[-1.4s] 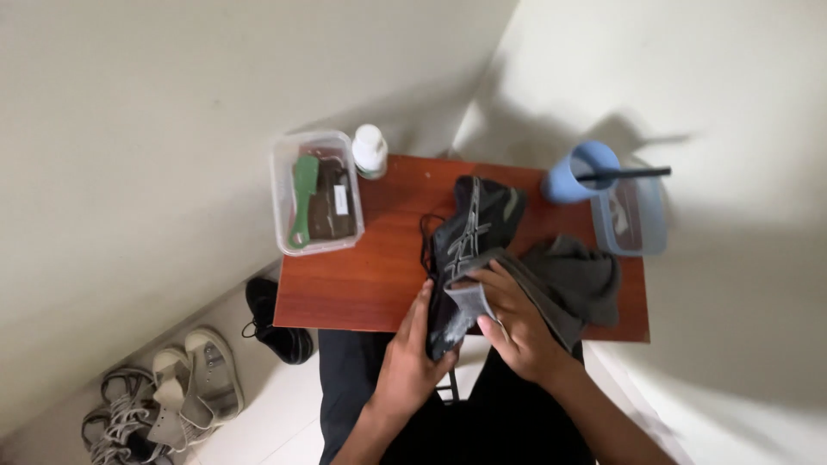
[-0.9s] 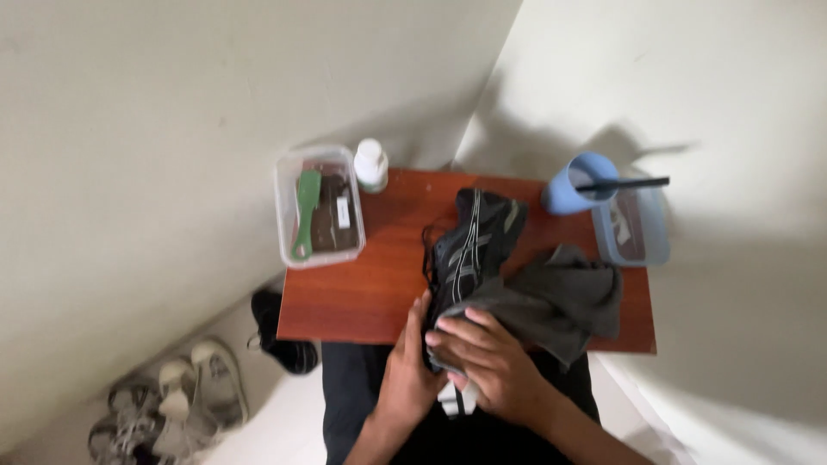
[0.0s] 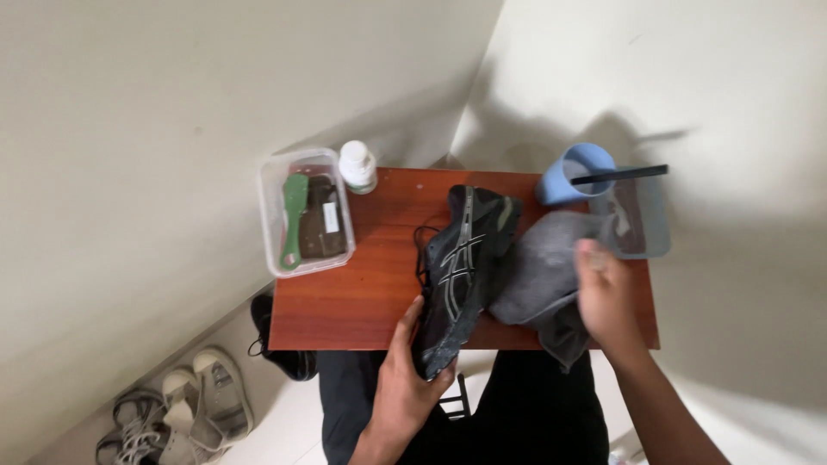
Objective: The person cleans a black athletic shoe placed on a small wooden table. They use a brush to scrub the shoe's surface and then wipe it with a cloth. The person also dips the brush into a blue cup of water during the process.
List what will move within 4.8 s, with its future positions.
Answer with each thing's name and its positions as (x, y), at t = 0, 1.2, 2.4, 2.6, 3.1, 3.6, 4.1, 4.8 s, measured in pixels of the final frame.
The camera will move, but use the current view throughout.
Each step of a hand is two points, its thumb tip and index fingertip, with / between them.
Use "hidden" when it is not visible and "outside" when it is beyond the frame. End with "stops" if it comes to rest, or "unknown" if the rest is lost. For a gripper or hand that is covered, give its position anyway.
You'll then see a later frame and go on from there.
black athletic shoe with white stripes: (459, 274) (459, 271) (460, 267) (456, 268) (460, 269) (456, 267) (445, 270) (426, 274)
gray cloth: (548, 278) (540, 276) (503, 308) (510, 298) (522, 290) (544, 288) (549, 293) (567, 294)
left hand: (451, 362)/(417, 301) (444, 365)/(410, 315) (446, 365)/(400, 314) (442, 368)/(400, 313) (446, 365)/(399, 313) (448, 362)/(410, 305) (435, 358)/(402, 309) (577, 342)/(584, 315)
right hand: (583, 247)/(575, 270) (589, 284)/(581, 262) (429, 386)/(409, 371) (466, 344)/(441, 321) (472, 325)/(455, 299) (598, 272)/(575, 256) (467, 361)/(464, 358) (637, 298)/(624, 289)

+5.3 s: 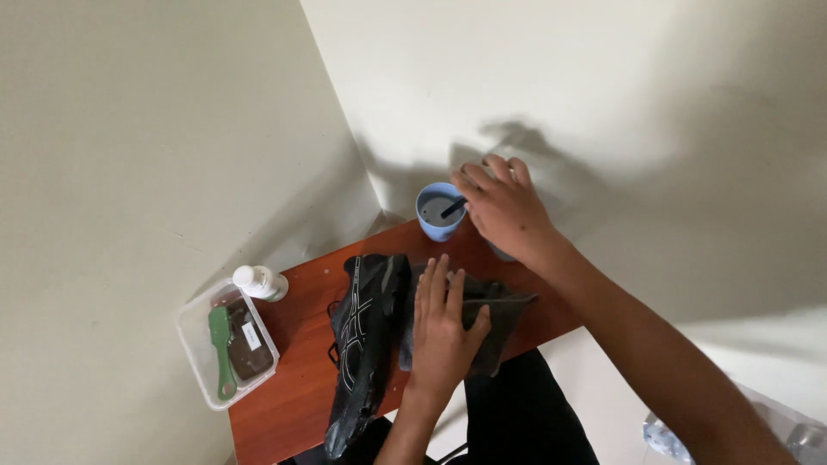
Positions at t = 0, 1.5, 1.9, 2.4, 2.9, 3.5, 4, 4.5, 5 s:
black athletic shoe with white stripes: (363, 346) (363, 346) (363, 346) (363, 346) (374, 328) (382, 324) (371, 328) (353, 326) (352, 339)
gray cloth: (473, 318) (449, 319) (446, 319) (452, 328) (452, 328) (452, 328) (452, 328) (452, 328) (435, 313)
black toothbrush: (457, 205) (522, 219) (518, 220) (539, 220) (472, 277) (409, 321) (401, 328) (406, 319) (530, 218)
left hand: (483, 307)/(462, 272) (515, 266)/(511, 247) (516, 268)/(510, 249) (515, 266)/(506, 242) (374, 389)/(342, 372) (370, 405)/(337, 391) (366, 405)/(335, 390) (364, 402)/(339, 388) (482, 301)/(476, 283)
right hand: (472, 204)/(455, 179) (547, 249)/(542, 231) (544, 243)/(537, 239) (552, 245)/(537, 248) (483, 274)/(493, 290) (392, 308)/(432, 294) (384, 312)/(419, 298) (398, 309)/(437, 301) (547, 240)/(543, 223)

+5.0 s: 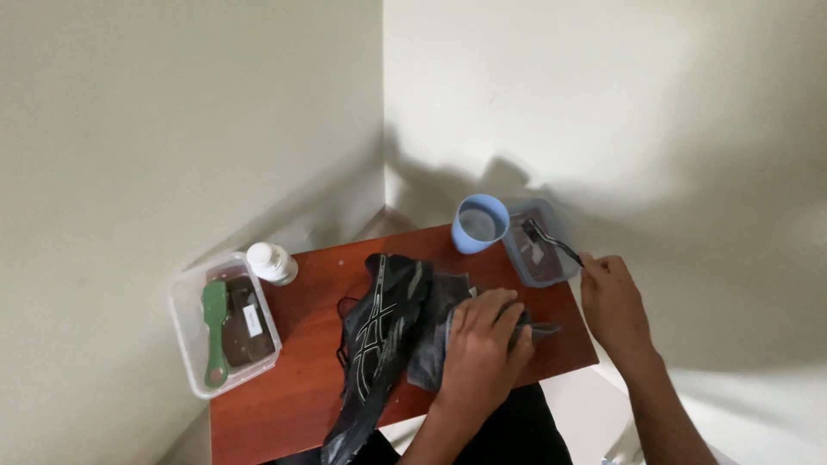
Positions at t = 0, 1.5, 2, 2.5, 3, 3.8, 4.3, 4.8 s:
black athletic shoe with white stripes: (376, 346) (382, 323) (382, 329) (379, 333) (373, 330) (376, 328) (379, 322) (382, 320)
gray cloth: (452, 328) (452, 355) stops
black toothbrush: (563, 248) (513, 291) (423, 343) (415, 357) (420, 320) (431, 317) (431, 352) (418, 329)
left hand: (524, 329)/(522, 310) (406, 386)/(397, 360) (373, 390)/(331, 357) (378, 395)/(334, 364) (366, 397)/(340, 371) (372, 396)/(359, 366) (372, 396)/(359, 366) (379, 395)/(366, 367)
right hand: (584, 274)/(579, 255) (532, 278)/(551, 301) (420, 328)/(454, 322) (408, 342)/(448, 338) (416, 301)/(455, 304) (435, 298)/(464, 317) (436, 335)/(451, 349) (419, 310)/(453, 326)

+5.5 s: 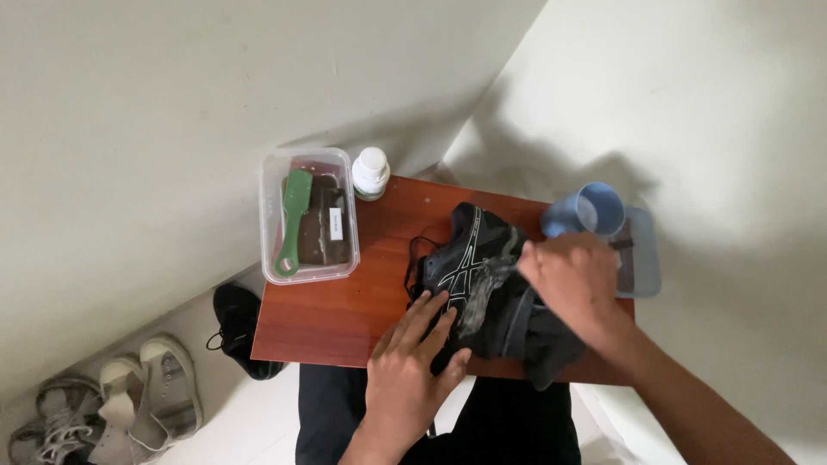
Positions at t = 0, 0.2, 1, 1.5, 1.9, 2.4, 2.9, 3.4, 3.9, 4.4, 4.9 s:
black athletic shoe with white stripes: (468, 276) (469, 275) (466, 274) (468, 272) (468, 272) (481, 278) (492, 280) (499, 286) (495, 290) (502, 307) (499, 316)
black toothbrush: (514, 265) (492, 320) (507, 291) (520, 258) (510, 259) (522, 273) (526, 279) (503, 320) (492, 338) (514, 324) (540, 289)
left hand: (466, 346)/(455, 311) (468, 346)/(456, 309) (466, 344)/(451, 309) (465, 343)/(453, 309) (464, 344)/(454, 308) (454, 364)/(462, 306) (451, 357)/(468, 314) (457, 371)/(474, 327) (457, 374)/(474, 324) (465, 392)/(483, 347) (462, 397)/(482, 349)
right hand: (540, 242)/(551, 280) (505, 292)/(528, 322) (523, 279)/(535, 313) (541, 238)/(554, 275) (520, 249)/(537, 287) (545, 262)/(555, 302) (550, 271)/(556, 302) (525, 302)/(535, 339) (510, 319)/(520, 360) (537, 308)/(549, 351) (564, 275)/(567, 321)

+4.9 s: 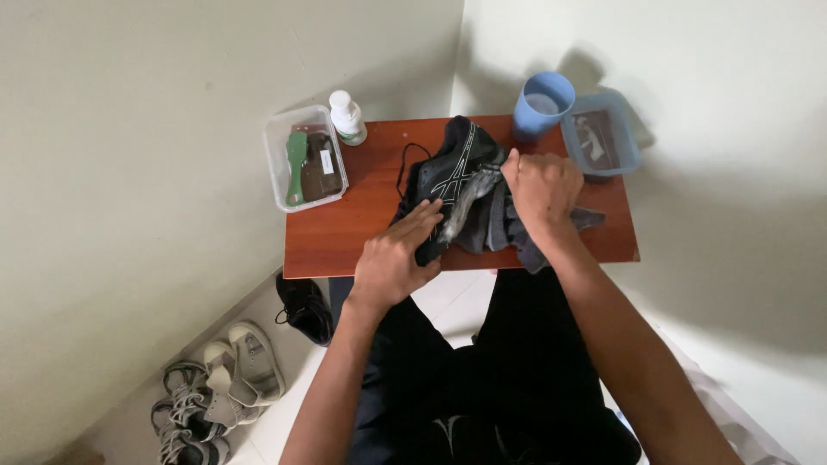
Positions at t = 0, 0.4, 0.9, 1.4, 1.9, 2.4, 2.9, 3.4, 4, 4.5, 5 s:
black athletic shoe with white stripes: (452, 185) (452, 188) (445, 183) (442, 179) (442, 182) (445, 185) (449, 186) (440, 176) (434, 170) (438, 161) (441, 171)
black toothbrush: (499, 168) (480, 202) (484, 182) (453, 215) (470, 189) (487, 181) (495, 172) (465, 194) (454, 197) (463, 182) (483, 156)
left hand: (438, 260)/(444, 215) (436, 262)/(443, 214) (431, 251)/(434, 206) (425, 246)/(427, 201) (431, 253)/(432, 208) (435, 259)/(436, 212) (437, 257)/(438, 212) (425, 243)/(424, 201) (423, 237)/(418, 194) (425, 228)/(422, 190) (434, 238)/(432, 201)
right hand: (516, 150)/(529, 190) (489, 187)/(501, 220) (496, 168)/(503, 197) (464, 199)/(467, 237) (478, 181)/(483, 211) (497, 169)/(511, 205) (507, 155)/(520, 198) (472, 179)/(491, 218) (459, 178)/(484, 217) (473, 169)/(490, 207) (494, 140)/(511, 179)

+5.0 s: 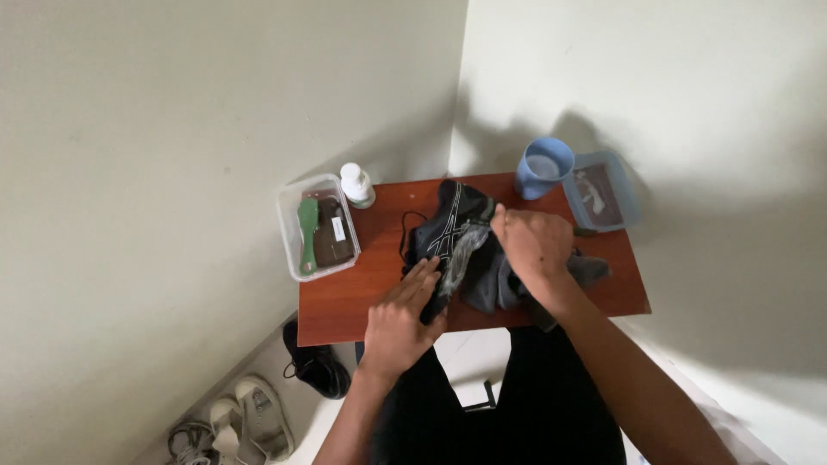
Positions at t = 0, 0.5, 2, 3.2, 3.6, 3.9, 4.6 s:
black toothbrush: (488, 222) (488, 237) (496, 234) (477, 235) (460, 274) (475, 231) (480, 224)
right hand: (498, 208)/(517, 244) (498, 221)/(514, 260) (511, 214)/(524, 260) (486, 220)/(502, 253) (463, 254)/(486, 288) (485, 217)/(503, 254) (487, 209)/(507, 246)

